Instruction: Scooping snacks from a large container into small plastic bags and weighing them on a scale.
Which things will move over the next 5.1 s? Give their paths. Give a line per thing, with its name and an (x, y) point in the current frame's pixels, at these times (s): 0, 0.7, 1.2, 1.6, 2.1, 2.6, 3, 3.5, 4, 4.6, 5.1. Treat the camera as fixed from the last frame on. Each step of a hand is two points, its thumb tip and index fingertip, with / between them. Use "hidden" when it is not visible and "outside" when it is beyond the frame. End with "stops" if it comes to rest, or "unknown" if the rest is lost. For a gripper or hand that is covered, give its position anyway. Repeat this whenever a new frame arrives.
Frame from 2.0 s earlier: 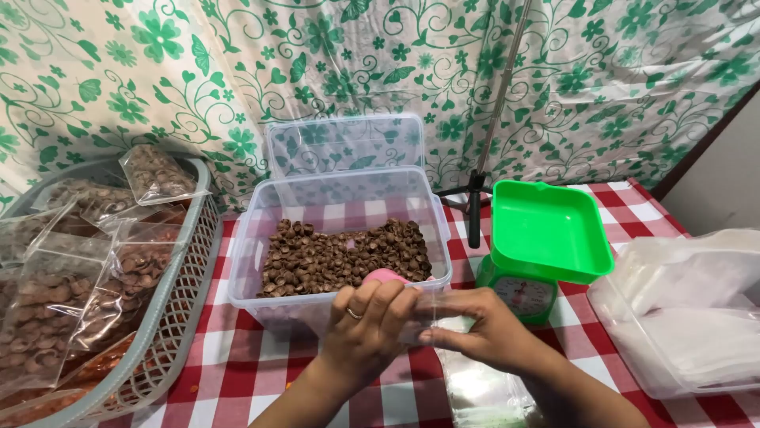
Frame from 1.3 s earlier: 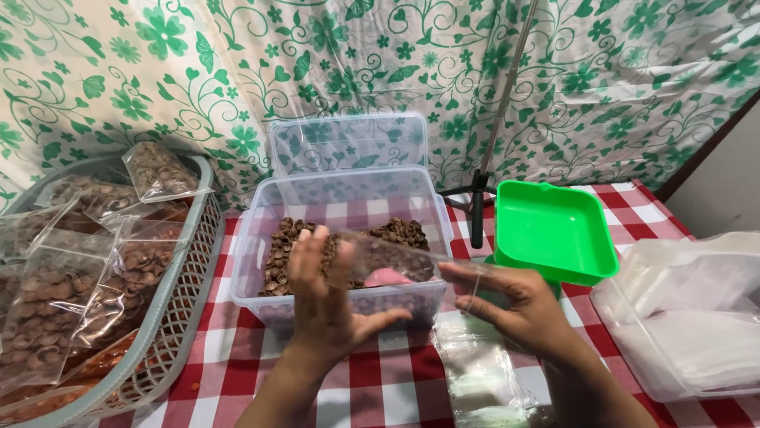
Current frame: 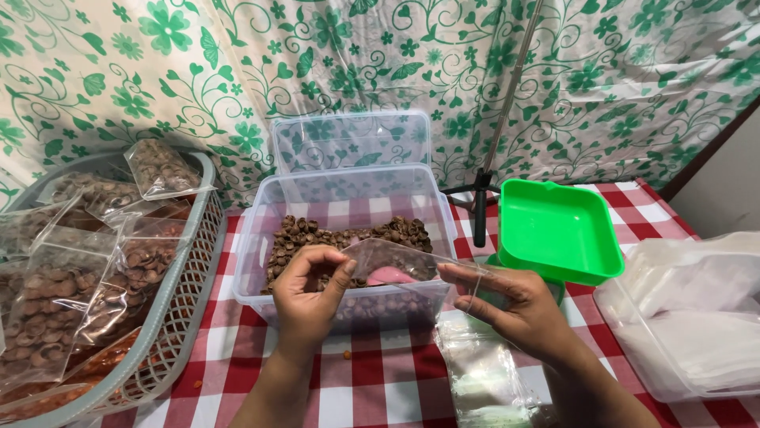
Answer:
small clear plastic bag: (412, 271) (407, 270) (408, 265) (406, 268) (405, 270) (405, 275) (406, 299) (409, 299) (407, 287) (404, 280) (406, 281)
left hand: (351, 264)/(344, 262) (343, 264)/(334, 256) (349, 261)/(337, 246) (343, 259)/(335, 253) (340, 256)/(339, 258) (336, 258)/(338, 261) (328, 296)/(345, 286) (335, 298)/(346, 288) (334, 283)/(334, 277) (344, 270)/(339, 272) (343, 268)/(339, 272)
right hand: (458, 303)/(444, 268) (458, 309)/(444, 274) (457, 307)/(444, 271) (454, 309)/(441, 274) (454, 311)/(441, 276) (454, 310)/(439, 278) (469, 314)/(446, 287) (472, 311)/(447, 284) (465, 311)/(445, 279) (457, 308)/(441, 275) (457, 311)/(442, 272)

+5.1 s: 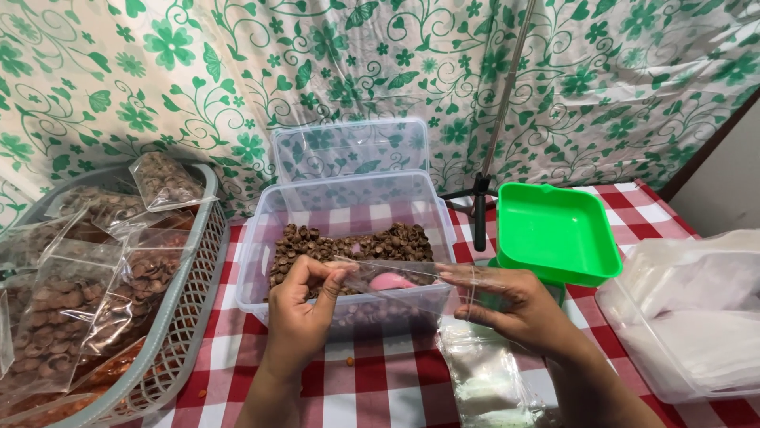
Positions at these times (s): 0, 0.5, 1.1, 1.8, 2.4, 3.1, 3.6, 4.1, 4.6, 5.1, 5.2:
left hand: (342, 275)/(339, 279) (344, 273)/(350, 265) (333, 274)/(335, 279) (337, 273)/(343, 273) (333, 277)/(331, 283) (329, 277)/(331, 275) (331, 277)/(332, 286) (331, 275)/(333, 282) stops

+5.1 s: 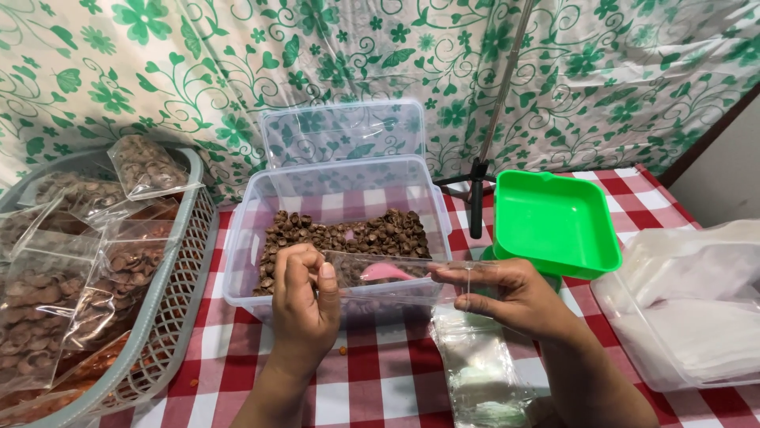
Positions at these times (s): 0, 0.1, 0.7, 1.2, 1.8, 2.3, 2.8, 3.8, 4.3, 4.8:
left hand: (323, 270)/(321, 273) (322, 269)/(324, 272) (321, 269)/(323, 272) (321, 269)/(322, 268) (332, 268)/(343, 251) (328, 269)/(339, 256) (327, 270)/(336, 261) (328, 269)/(336, 261) (327, 268)/(334, 263) (326, 267)/(331, 265)

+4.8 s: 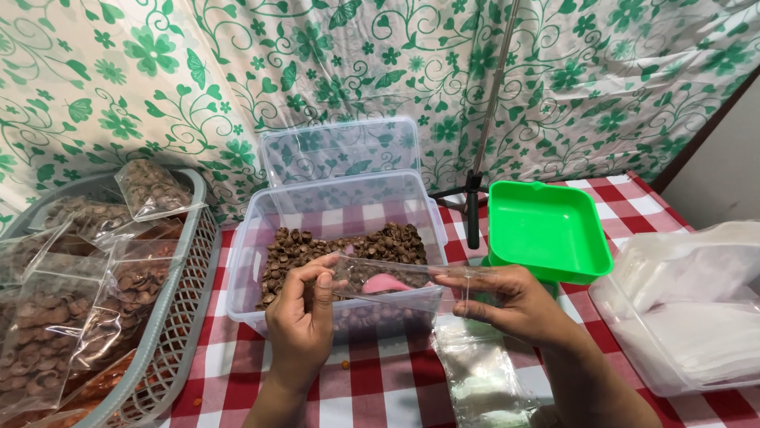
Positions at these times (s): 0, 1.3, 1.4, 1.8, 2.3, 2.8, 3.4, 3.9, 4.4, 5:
small clear plastic bag: (399, 282) (396, 286) (396, 286) (395, 284) (395, 285) (395, 286) (399, 286) (418, 266) (368, 323) (197, 333)
left hand: (325, 280)/(331, 278) (324, 283)/(323, 287) (324, 284)/(323, 289) (321, 283)/(323, 281) (323, 282)/(325, 284) (322, 285)/(324, 287) (320, 283)/(322, 281) (325, 301)/(279, 265) (408, 326)/(413, 304) (260, 351)/(179, 277)
right hand: (454, 313)/(437, 280) (452, 318)/(432, 282) (452, 316)/(433, 283) (453, 316)/(434, 281) (453, 317)/(433, 281) (455, 317)/(440, 292) (465, 314)/(457, 283) (473, 307)/(476, 274) (420, 353)/(418, 328) (457, 257)/(457, 225)

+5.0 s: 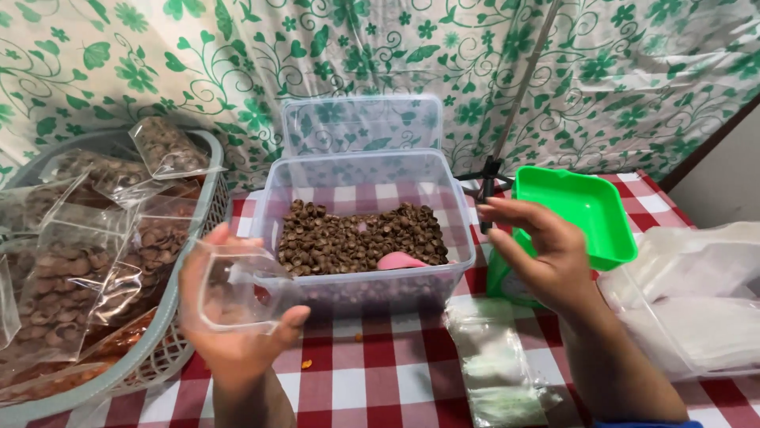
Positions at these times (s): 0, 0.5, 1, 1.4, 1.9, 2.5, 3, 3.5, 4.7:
small clear plastic bag: (241, 289) (215, 282) (214, 278) (221, 280) (226, 280) (231, 284) (237, 282) stops
pink plastic scoop: (400, 262) (392, 263) (381, 250) (368, 255) (378, 264) (378, 260) (353, 255) (338, 248) (335, 248)
left hand: (304, 311)/(222, 232) (274, 306)/(206, 226) (272, 301)/(201, 225) (280, 302)/(209, 224) (284, 300)/(213, 225) (286, 306)/(215, 227) (292, 304)/(223, 224) (294, 300)/(226, 223) (290, 297)/(221, 225)
right hand: (492, 235)/(494, 203) (407, 254)/(408, 256) (375, 250)/(409, 245) (381, 252)/(395, 257) (377, 266)/(398, 263) (373, 257)/(394, 263) (365, 242)/(373, 253) (362, 234)/(370, 246) (362, 235)/(369, 248)

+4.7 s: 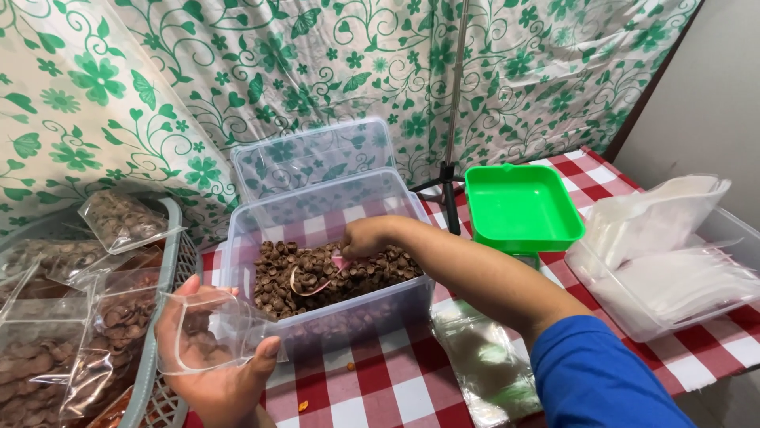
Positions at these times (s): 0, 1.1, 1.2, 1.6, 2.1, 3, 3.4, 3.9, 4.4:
small clear plastic bag: (217, 332) (233, 323) (232, 323) (231, 325) (234, 324) (201, 312) (262, 223) (306, 224) (332, 234)
pink plastic scoop: (316, 276) (314, 278) (314, 278) (313, 278) (312, 278) (311, 260) (351, 223) (385, 205) (372, 195)
left hand: (272, 338)/(190, 281) (290, 334)/(211, 278) (290, 334)/(210, 278) (290, 334)/(207, 281) (294, 336)/(212, 281) (253, 317)/(150, 264) (314, 231)/(245, 183) (341, 225)/(307, 182) (355, 246)/(332, 204)
right hand: (340, 258)/(350, 269) (337, 260)/(345, 271) (336, 263)/(345, 272) (337, 261)/(345, 271) (337, 259)/(350, 269) (341, 248)/(345, 261) (388, 211)/(390, 224) (419, 187)/(415, 198) (404, 178)/(411, 188)

